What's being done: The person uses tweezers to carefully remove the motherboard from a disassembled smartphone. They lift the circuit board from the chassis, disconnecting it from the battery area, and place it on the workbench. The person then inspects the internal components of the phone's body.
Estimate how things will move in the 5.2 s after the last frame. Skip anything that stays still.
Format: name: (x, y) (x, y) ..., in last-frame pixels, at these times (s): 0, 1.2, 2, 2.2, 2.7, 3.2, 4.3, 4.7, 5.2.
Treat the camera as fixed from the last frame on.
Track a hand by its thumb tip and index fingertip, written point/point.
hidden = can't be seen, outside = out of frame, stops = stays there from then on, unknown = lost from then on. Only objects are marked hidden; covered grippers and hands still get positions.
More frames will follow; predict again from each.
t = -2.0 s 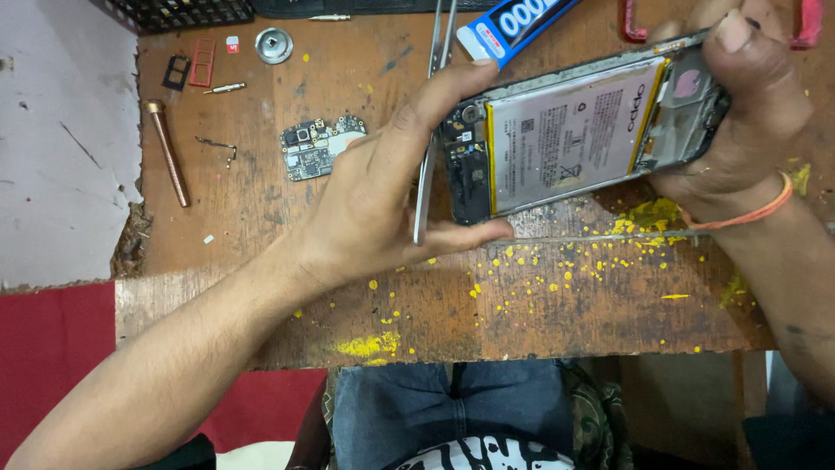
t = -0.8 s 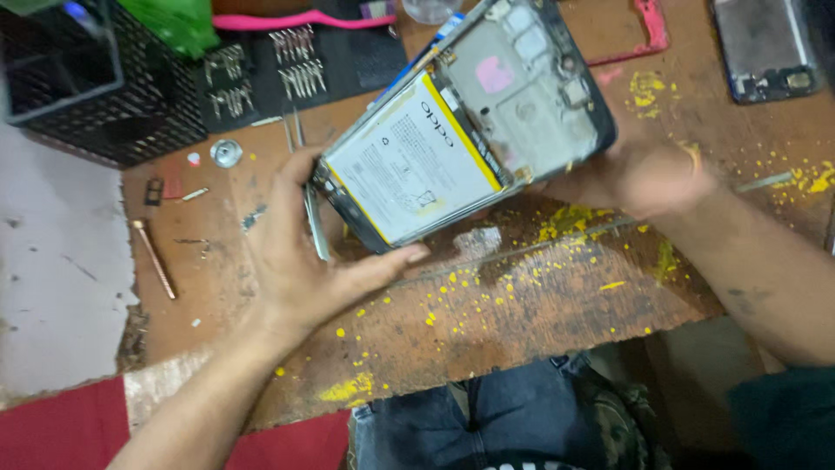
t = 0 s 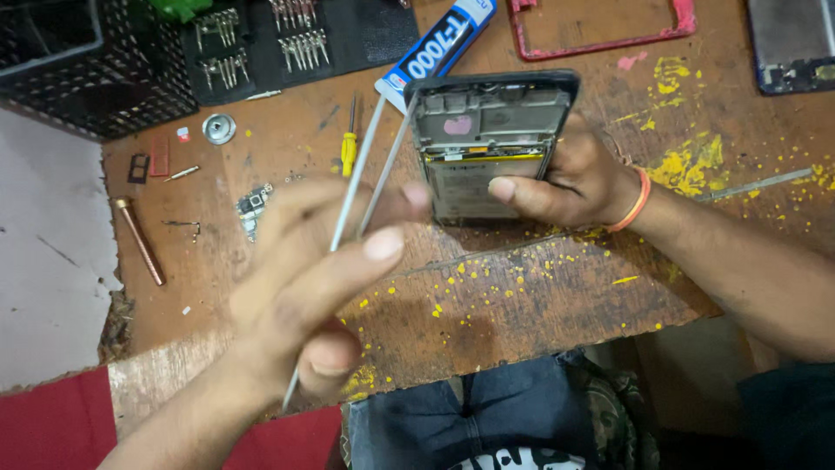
opened smartphone chassis with battery: (489, 150) (494, 160) (490, 168) (487, 170) (487, 178) (480, 175) (474, 175) (479, 174) (481, 169)
metal tweezers: (342, 248) (377, 273) (418, 276) (418, 281) (440, 288) (446, 287) (478, 287) (475, 286) (444, 260)
left hand: (345, 345)/(381, 231) (406, 263)/(407, 232) (438, 272)/(442, 242) (441, 274)/(450, 245) (465, 280)/(464, 244) (456, 286)/(469, 252) (489, 316)/(501, 268) (488, 310)/(501, 264) (471, 289)/(461, 234)
right hand: (500, 186)/(477, 141) (500, 197)/(477, 165) (493, 203)/(468, 171) (493, 204)/(470, 175) (492, 210)/(479, 185) (484, 208)/(481, 186) (484, 209)/(491, 192) (487, 212)/(492, 194) (484, 209)/(472, 191)

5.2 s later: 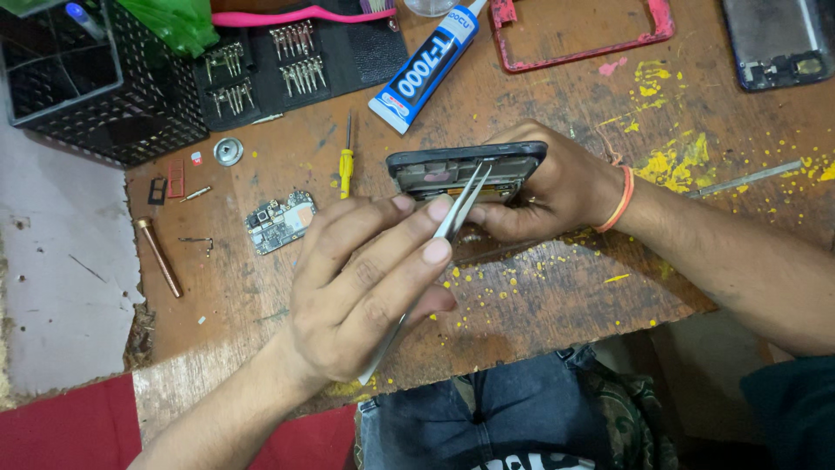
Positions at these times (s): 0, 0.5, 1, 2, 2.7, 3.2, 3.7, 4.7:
opened smartphone chassis with battery: (463, 183) (463, 180) (476, 141) (469, 222) stops
metal tweezers: (428, 268) (417, 269) (345, 219) (362, 230) stops
left hand: (458, 294)/(439, 241) (450, 297)/(423, 245) (410, 239)/(386, 186) (413, 258)/(400, 179) (405, 242)/(400, 186) (402, 238)/(399, 188) (396, 229)/(399, 190) (393, 223)/(397, 187)
right hand: (473, 220)/(461, 204) (478, 217)/(454, 193) (488, 164)/(463, 127) (493, 199)/(534, 222) stops

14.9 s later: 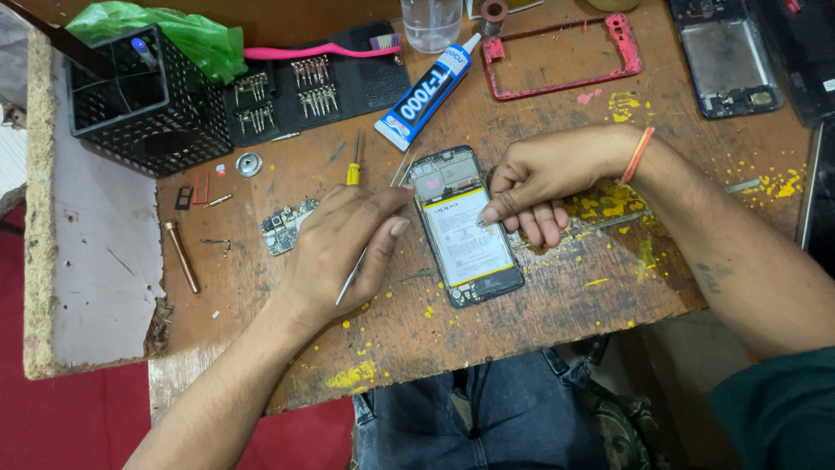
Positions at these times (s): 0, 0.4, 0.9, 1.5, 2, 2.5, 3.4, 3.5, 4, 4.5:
opened smartphone chassis with battery: (466, 227) (466, 227) (466, 227) (466, 227) (466, 227) (477, 251) (472, 259) stops
metal tweezers: (372, 230) (371, 229) (372, 229) (366, 225) (359, 242) (365, 255) (274, 205) (264, 204) (282, 196) (279, 196)
phone motherboard: (286, 227) (286, 227) (286, 227) (286, 227) (286, 227) (286, 227) (286, 227) (286, 227) (301, 234) (296, 241)
left hand: (400, 222)/(405, 194) (400, 223)/(406, 193) (401, 222)/(407, 192) (394, 216)/(387, 183) (393, 227)/(381, 212) (409, 245)/(390, 249) (326, 184)/(299, 160) (319, 211)/(287, 181) (323, 265)/(309, 199) (319, 254)/(293, 205)
right hand: (489, 216)/(522, 229) (489, 215)/(522, 230) (489, 215)/(522, 230) (488, 218)/(522, 231) (480, 171)/(465, 143) (482, 180)/(484, 166) (492, 230)/(468, 206) (482, 219)/(464, 198) (463, 187)/(458, 165) (462, 194)/(456, 169)

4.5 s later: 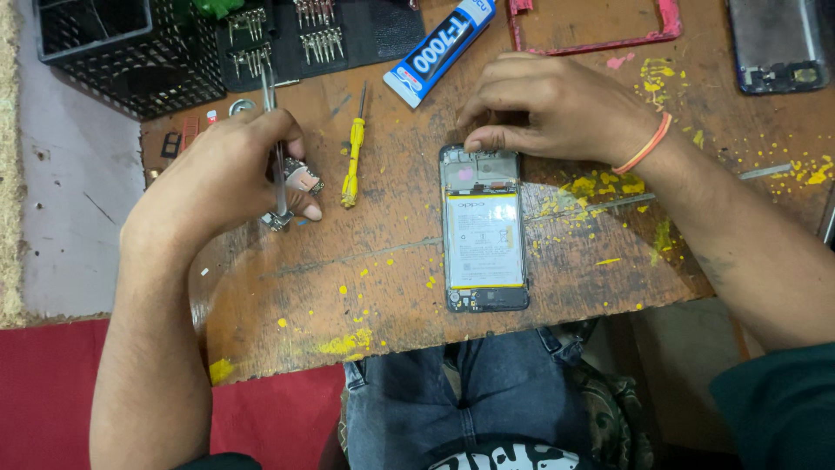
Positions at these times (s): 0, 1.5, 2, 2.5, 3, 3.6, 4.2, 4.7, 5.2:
metal tweezers: (275, 141) (404, 115) (400, 121) (388, 147) (387, 142) (374, 148) (370, 149) (363, 148) (352, 146)
phone motherboard: (292, 191) (466, 102) (458, 120) (451, 148) (458, 132) (456, 120) (458, 110) (455, 121) (458, 119)
left hand: (316, 209)/(290, 153) (441, 123)/(435, 91) (432, 115)/(432, 106) (436, 122)/(434, 130) (440, 126)/(440, 112) (432, 124)/(438, 119) (433, 128)/(432, 118) (425, 118)/(430, 122) (416, 110)/(424, 121)
right hand: (474, 154)/(471, 127) (501, 90)/(500, 84) (490, 109)/(495, 102) (477, 141)/(488, 129) (481, 121)/(494, 118) (489, 106)/(499, 109) (494, 99)/(506, 103) (488, 109)/(501, 112) (489, 106)/(503, 113)

